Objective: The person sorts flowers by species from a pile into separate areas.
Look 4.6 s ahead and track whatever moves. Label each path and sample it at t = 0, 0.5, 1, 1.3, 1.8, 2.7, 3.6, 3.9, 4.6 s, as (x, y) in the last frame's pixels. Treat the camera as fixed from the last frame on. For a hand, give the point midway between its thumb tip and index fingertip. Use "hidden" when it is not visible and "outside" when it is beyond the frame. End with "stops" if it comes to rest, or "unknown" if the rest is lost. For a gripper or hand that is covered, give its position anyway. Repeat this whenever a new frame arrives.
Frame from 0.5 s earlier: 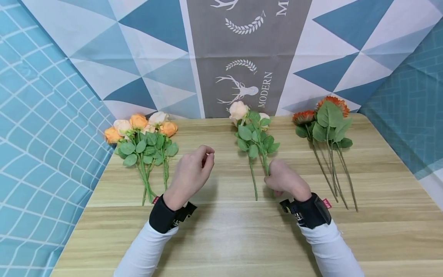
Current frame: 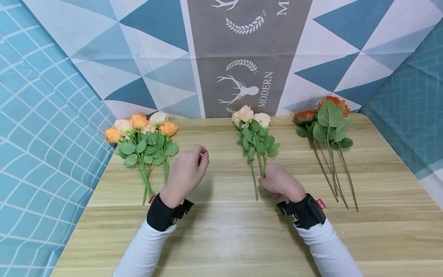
cream white rose: (163, 147) (162, 146) (162, 145) (164, 138) (185, 113) (253, 137) (261, 152) stops
left hand: (202, 155) (163, 170) (159, 170) (162, 165) (184, 155) (231, 178) (168, 155) (155, 168) (165, 165)
right hand: (261, 184) (258, 186) (255, 185) (255, 185) (241, 176) (244, 173) (262, 178) (262, 179) (262, 173)

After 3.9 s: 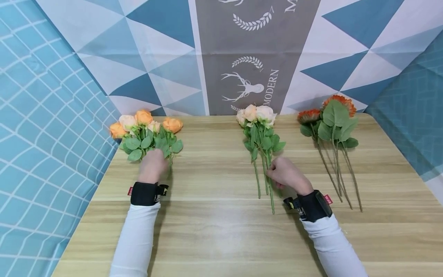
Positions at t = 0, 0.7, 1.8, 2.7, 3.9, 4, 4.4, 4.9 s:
short-stemmed orange rose: (170, 145) (170, 137) (256, 133) (256, 146) (233, 158) (233, 158) (236, 156) (239, 152)
left hand: (159, 164) (170, 162) (237, 171) (178, 154) (146, 157) (146, 156) (145, 157) (139, 163)
right hand: (267, 177) (267, 171) (250, 167) (261, 172) (239, 184) (235, 186) (237, 190) (234, 181)

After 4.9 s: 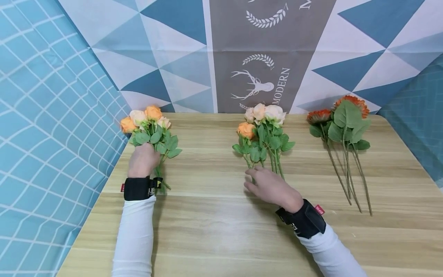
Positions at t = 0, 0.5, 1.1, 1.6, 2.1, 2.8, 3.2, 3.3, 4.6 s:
orange rose: (154, 142) (153, 142) (154, 128) (203, 105) (239, 115) (262, 128) (261, 138) stops
pale peach rose: (148, 141) (148, 141) (148, 141) (148, 141) (148, 141) (148, 141) (148, 141) (148, 141) (180, 121)
left hand: (149, 158) (152, 172) (154, 158) (208, 154) (238, 163) (198, 140) (176, 149) (167, 154) (174, 153)
right hand: (242, 179) (241, 182) (242, 181) (235, 177) (239, 187) (263, 172) (265, 178) (264, 179) (256, 174)

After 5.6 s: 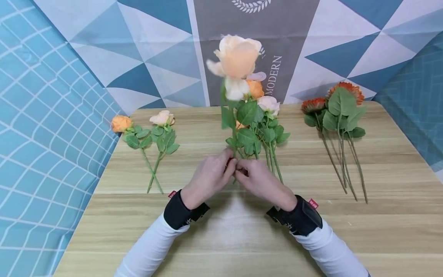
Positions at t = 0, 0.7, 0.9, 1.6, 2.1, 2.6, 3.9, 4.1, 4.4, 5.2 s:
pale peach rose: (234, 119) (264, 131) stops
orange rose: (141, 148) (141, 148) (141, 148) (142, 143) (145, 130) (198, 98) (256, 127) (254, 132) (252, 135) (252, 135)
left hand: (229, 161) (179, 141) (171, 146) (142, 164) (141, 150) (202, 141) (171, 139) (161, 149) (156, 157) (157, 158)
right hand: (232, 175) (260, 168) (262, 166) (261, 167) (250, 163) (230, 169) (268, 169) (266, 170) (265, 172) (262, 170)

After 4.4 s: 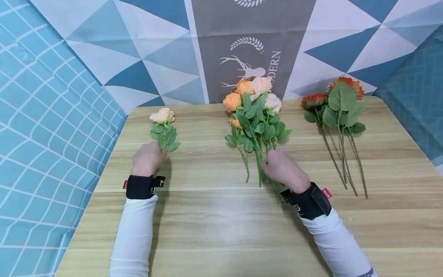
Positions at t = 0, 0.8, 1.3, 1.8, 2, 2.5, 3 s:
pale peach rose: (164, 142) (165, 139) (195, 114) (225, 116) (226, 116) (244, 123) (249, 130)
left hand: (155, 155) (157, 156) (190, 144) (221, 151) (226, 154) (226, 149) (226, 149)
right hand: (265, 169) (262, 167) (245, 166) (226, 173) (228, 174) (244, 165) (248, 166)

